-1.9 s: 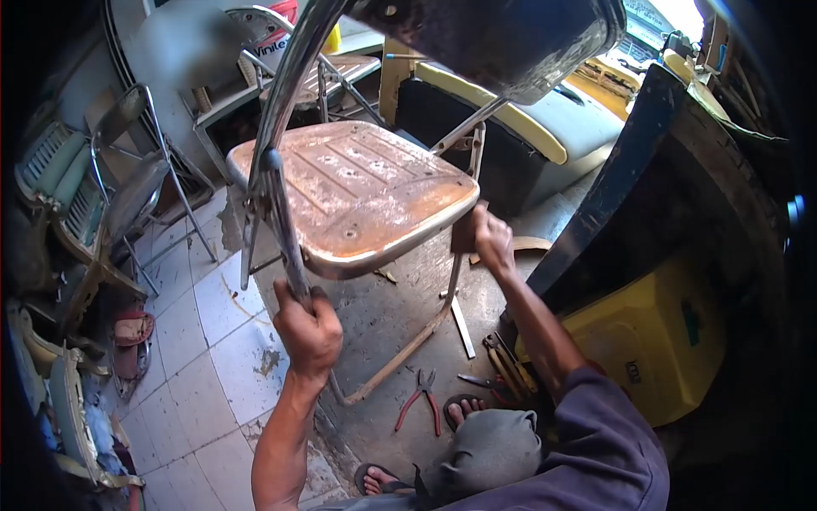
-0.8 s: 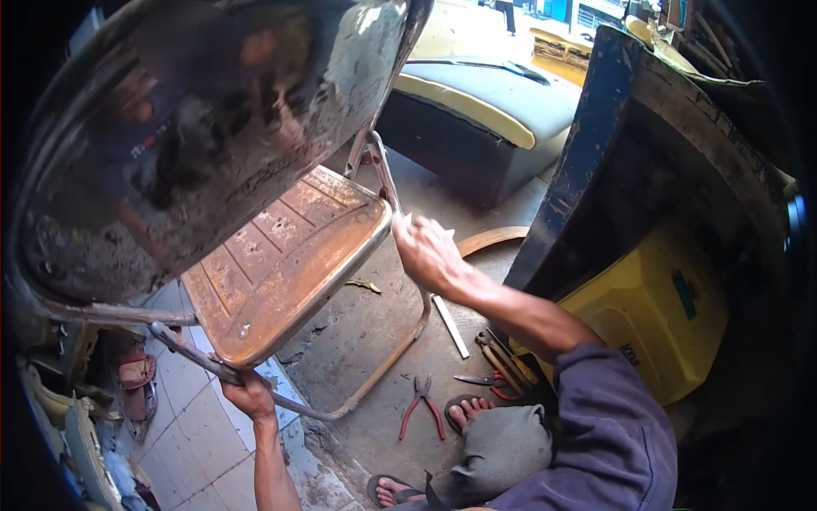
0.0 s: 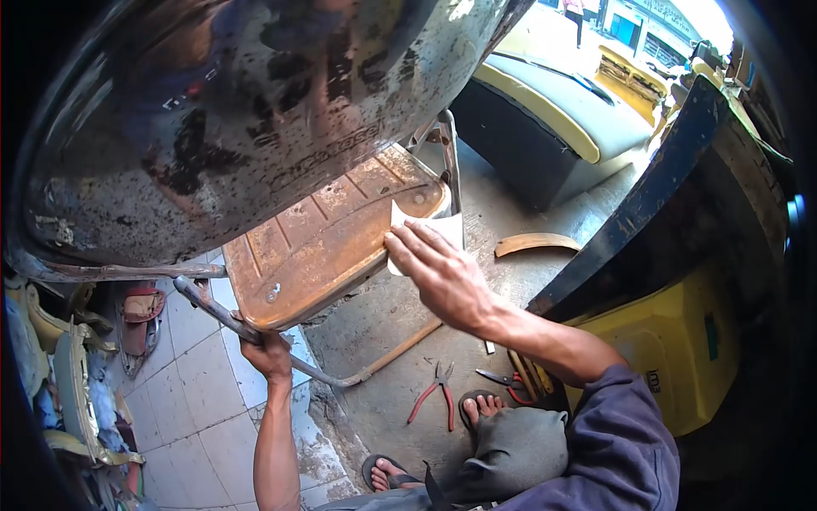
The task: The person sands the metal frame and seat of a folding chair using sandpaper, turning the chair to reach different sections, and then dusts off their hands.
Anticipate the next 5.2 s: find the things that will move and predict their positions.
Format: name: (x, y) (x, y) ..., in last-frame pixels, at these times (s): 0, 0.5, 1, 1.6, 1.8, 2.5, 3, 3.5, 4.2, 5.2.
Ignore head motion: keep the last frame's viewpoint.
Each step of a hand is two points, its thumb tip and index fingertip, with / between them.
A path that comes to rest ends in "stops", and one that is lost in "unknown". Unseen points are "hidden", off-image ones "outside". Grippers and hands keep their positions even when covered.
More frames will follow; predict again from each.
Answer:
sheet of sandpaper: (425, 235) (473, 160) (462, 236) (466, 225) (461, 241) (450, 214) (459, 270) (457, 210) (458, 251) (463, 278)
left hand: (264, 315)/(262, 313) (266, 318)/(265, 320) (261, 314)/(258, 321) (256, 314)/(262, 323) (258, 315)/(264, 324) (263, 317)/(267, 332) (262, 311)/(263, 320) stops
right hand: (428, 243)/(405, 213) (467, 192)/(447, 166) (462, 255)/(463, 224) (471, 251)/(471, 211) (465, 239)/(464, 223) (456, 222)/(460, 212) (459, 256)/(461, 246) (453, 216)/(462, 206) (455, 242)/(463, 237) (459, 274)/(466, 266)

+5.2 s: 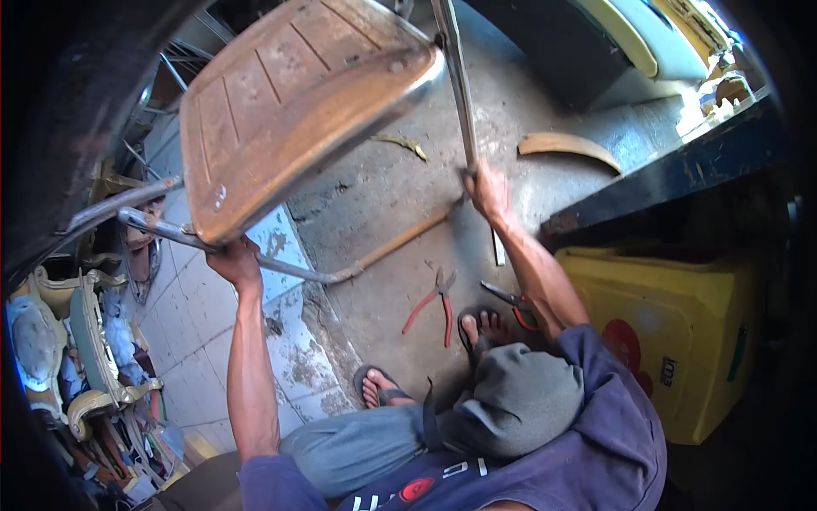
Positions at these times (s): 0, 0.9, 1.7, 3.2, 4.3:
rusty metal folding chair with brown seat: (304, 109) (304, 112) (303, 110) (229, 96) (175, 152)
sheet of sandpaper: (470, 176) (473, 175) (452, 203) (489, 259) (446, 259)
left hand: (228, 218)/(232, 229) (228, 221)/(234, 232) (229, 219)/(232, 231) (173, 194)/(154, 196) (160, 259)/(135, 252)
right hand: (465, 172)/(475, 163) (463, 174)/(478, 167) (456, 199)/(469, 207) (499, 254)/(507, 271) (452, 266)/(468, 276)

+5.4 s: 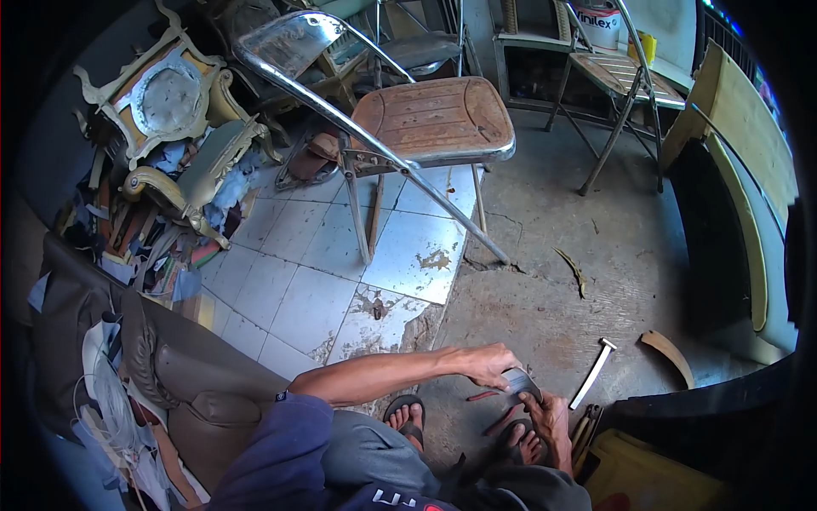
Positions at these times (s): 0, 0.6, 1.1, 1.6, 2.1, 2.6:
sheet of sandpaper: (520, 383) (268, 71) (304, 69) (464, 126) stops
left hand: (506, 388)/(516, 371) (267, 69)/(262, 78) (295, 76)/(267, 86) (508, 201)/(494, 138) (537, 313)/(540, 292) (593, 387)/(629, 365)
right hand: (521, 396)/(529, 399) (526, 399)/(531, 392) (524, 399)/(529, 391) (529, 407)/(533, 398) (659, 369)/(641, 312) (612, 333)/(579, 302)

